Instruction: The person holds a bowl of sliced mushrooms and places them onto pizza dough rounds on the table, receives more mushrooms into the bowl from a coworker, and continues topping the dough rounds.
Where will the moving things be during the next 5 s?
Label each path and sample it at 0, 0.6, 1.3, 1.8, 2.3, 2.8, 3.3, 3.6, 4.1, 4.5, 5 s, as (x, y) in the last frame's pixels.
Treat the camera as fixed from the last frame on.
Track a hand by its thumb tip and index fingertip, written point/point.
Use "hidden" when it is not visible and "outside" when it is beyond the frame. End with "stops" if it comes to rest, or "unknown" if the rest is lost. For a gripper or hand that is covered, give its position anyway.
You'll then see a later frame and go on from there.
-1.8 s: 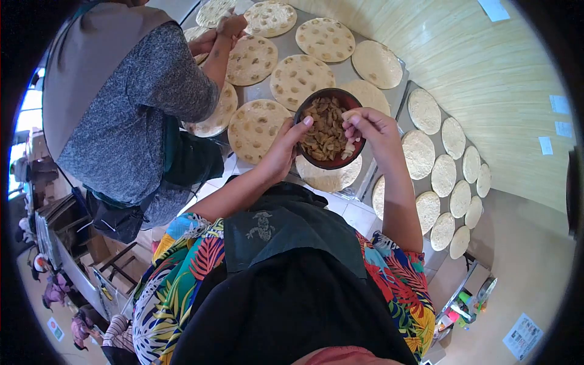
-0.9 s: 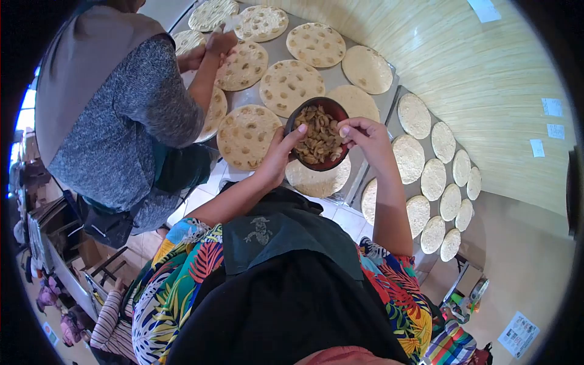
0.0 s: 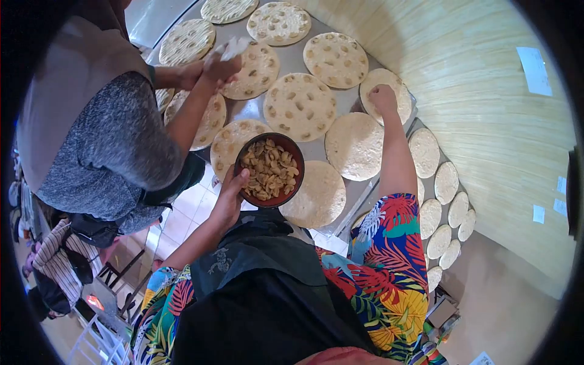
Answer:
dark red bowl of sliced mushrooms: (270, 170) (278, 170) (271, 165) (282, 166) (287, 180) (285, 185) (292, 182) (289, 181) (284, 173) (290, 174) (289, 176)
left hand: (243, 170)/(245, 160) (253, 169)/(255, 158) (240, 164)/(251, 156) (258, 164)/(264, 152) (262, 177)/(272, 163) (262, 181)/(270, 167) (262, 179)/(269, 162) (255, 179)/(264, 164) (253, 170)/(263, 161) (257, 171)/(268, 163) (259, 172)/(269, 166)
right hand: (369, 94)/(371, 93) (379, 83)/(378, 80) (368, 70)/(370, 68) (294, 169)/(293, 160) (291, 176)/(285, 165) (287, 174)/(289, 172) (368, 135)/(364, 131) (394, 77)/(394, 77) (387, 68)/(385, 65) (396, 73)/(397, 71) (393, 74)/(393, 72)

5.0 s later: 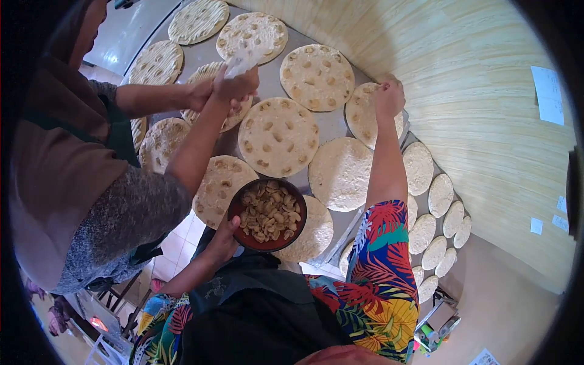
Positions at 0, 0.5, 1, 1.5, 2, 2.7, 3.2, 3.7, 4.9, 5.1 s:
dark red bowl of sliced mushrooms: (267, 214) (267, 212) (265, 249) (218, 291) (228, 320) (249, 321) (250, 303) (241, 294) (243, 249) (245, 233)
left hand: (235, 217)/(249, 201) (233, 216)/(247, 198) (228, 257)/(241, 224) (190, 293)/(212, 271) (194, 318)/(221, 298) (215, 321)/(238, 296) (231, 311)/(236, 283) (220, 301)/(226, 272) (213, 261)/(231, 235) (216, 248)/(231, 222)
right hand: (383, 86)/(383, 84) (376, 112)/(375, 106) (308, 292)/(308, 285) (231, 303)/(231, 295) (239, 343)/(235, 339) (263, 347)/(259, 342) (259, 299)/(265, 298) (245, 286)/(251, 281) (354, 255)/(352, 245) (402, 186)/(400, 184)

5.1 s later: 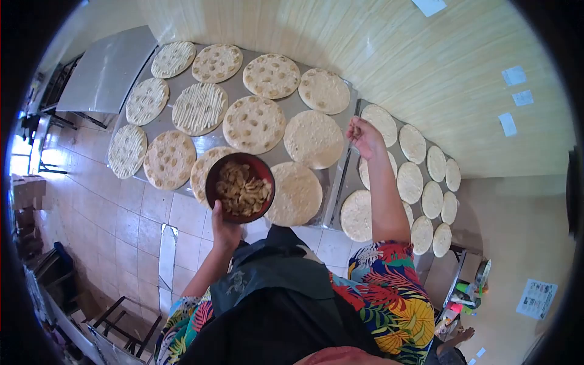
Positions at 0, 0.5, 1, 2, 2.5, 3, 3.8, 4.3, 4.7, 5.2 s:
dark red bowl of sliced mushrooms: (240, 187) hidden hidden hidden hidden (258, 182) hidden hidden (263, 184) (265, 186)
right hand: (355, 119)/(353, 119) (346, 79)/(346, 80) (353, 80)/(353, 76) (351, 90)/(351, 88) (351, 88)/(349, 86) (357, 97)/(356, 94) (346, 99)/(346, 101) (350, 98)/(349, 95) (340, 102)/(339, 99) (337, 104)/(337, 102)

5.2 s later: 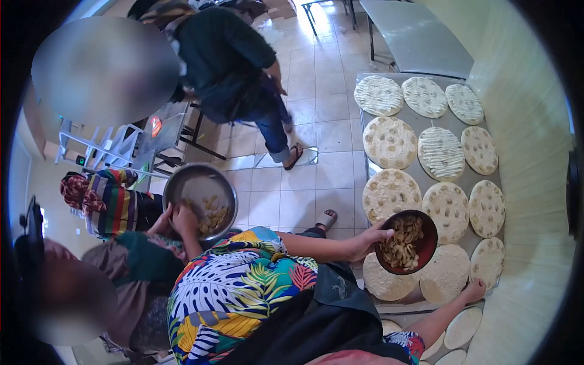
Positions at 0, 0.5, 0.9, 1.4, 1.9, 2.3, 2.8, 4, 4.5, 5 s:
dark red bowl of sliced mushrooms: (406, 242) (395, 222) (370, 196) (367, 196) (362, 216) (361, 206) (354, 210) (370, 231) (391, 255) (393, 241)
left hand: (393, 231)/(400, 220) (377, 210)/(391, 207) (346, 186)/(366, 187) (368, 187)/(387, 203) (341, 187)/(363, 193) (340, 189)/(361, 193) (336, 192)/(356, 196) (352, 211)/(371, 205) (388, 237)/(404, 233) (375, 256)/(394, 253)
right hand: (479, 279)/(480, 279) (484, 280)/(486, 281) (489, 290)/(490, 290) (472, 298)/(473, 299) (385, 247)/(389, 241) (353, 234)/(359, 232) (375, 227)/(375, 219) (494, 274)/(496, 274) (495, 258)/(495, 259) (502, 261)/(504, 257)

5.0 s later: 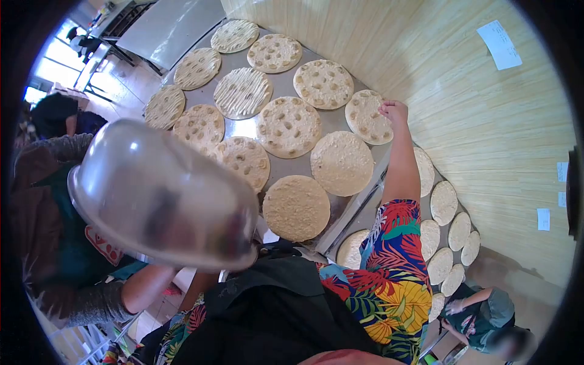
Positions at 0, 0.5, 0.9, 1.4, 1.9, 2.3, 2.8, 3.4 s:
dark red bowl of sliced mushrooms: (235, 216) (234, 203) (236, 213) (229, 191) (205, 217) (232, 226) (225, 227) (244, 224)
left hand: (237, 240)/(243, 224) (240, 258)/(236, 235) (182, 215)/(208, 220) (207, 191)/(221, 187) (196, 194)/(203, 186) (221, 239)/(224, 231) (212, 234)/(213, 228) (233, 233)/(236, 227)
right hand: (385, 106)/(383, 101) (370, 97)/(371, 100) (365, 106)/(366, 106) (313, 195)/(312, 192) (271, 181)/(271, 180) (283, 223)/(283, 221) (295, 214)/(296, 215) (278, 192)/(278, 192)

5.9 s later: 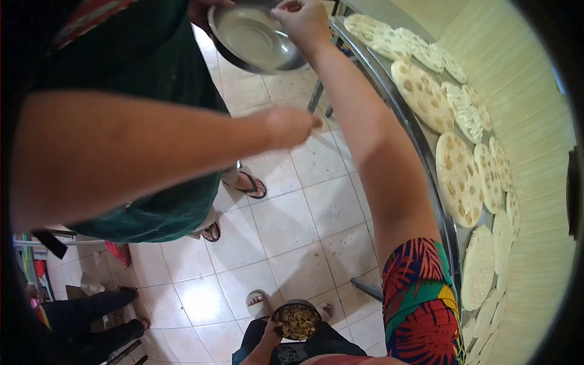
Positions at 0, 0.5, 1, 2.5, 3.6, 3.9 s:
dark red bowl of sliced mushrooms: (297, 319) (293, 321) hidden hidden (296, 347) outside
mushroom slice: (315, 267) (315, 267) (315, 267) (325, 244) (416, 253) (400, 261)
left hand: (296, 129)/(306, 118) (275, 327)/(277, 315) unknown
right hand: (271, 10)/(279, 10) (348, 130)/(347, 123) (346, 255)/(346, 254) (322, 252)/(322, 250) (359, 227)/(361, 220) (345, 218)/(344, 206)

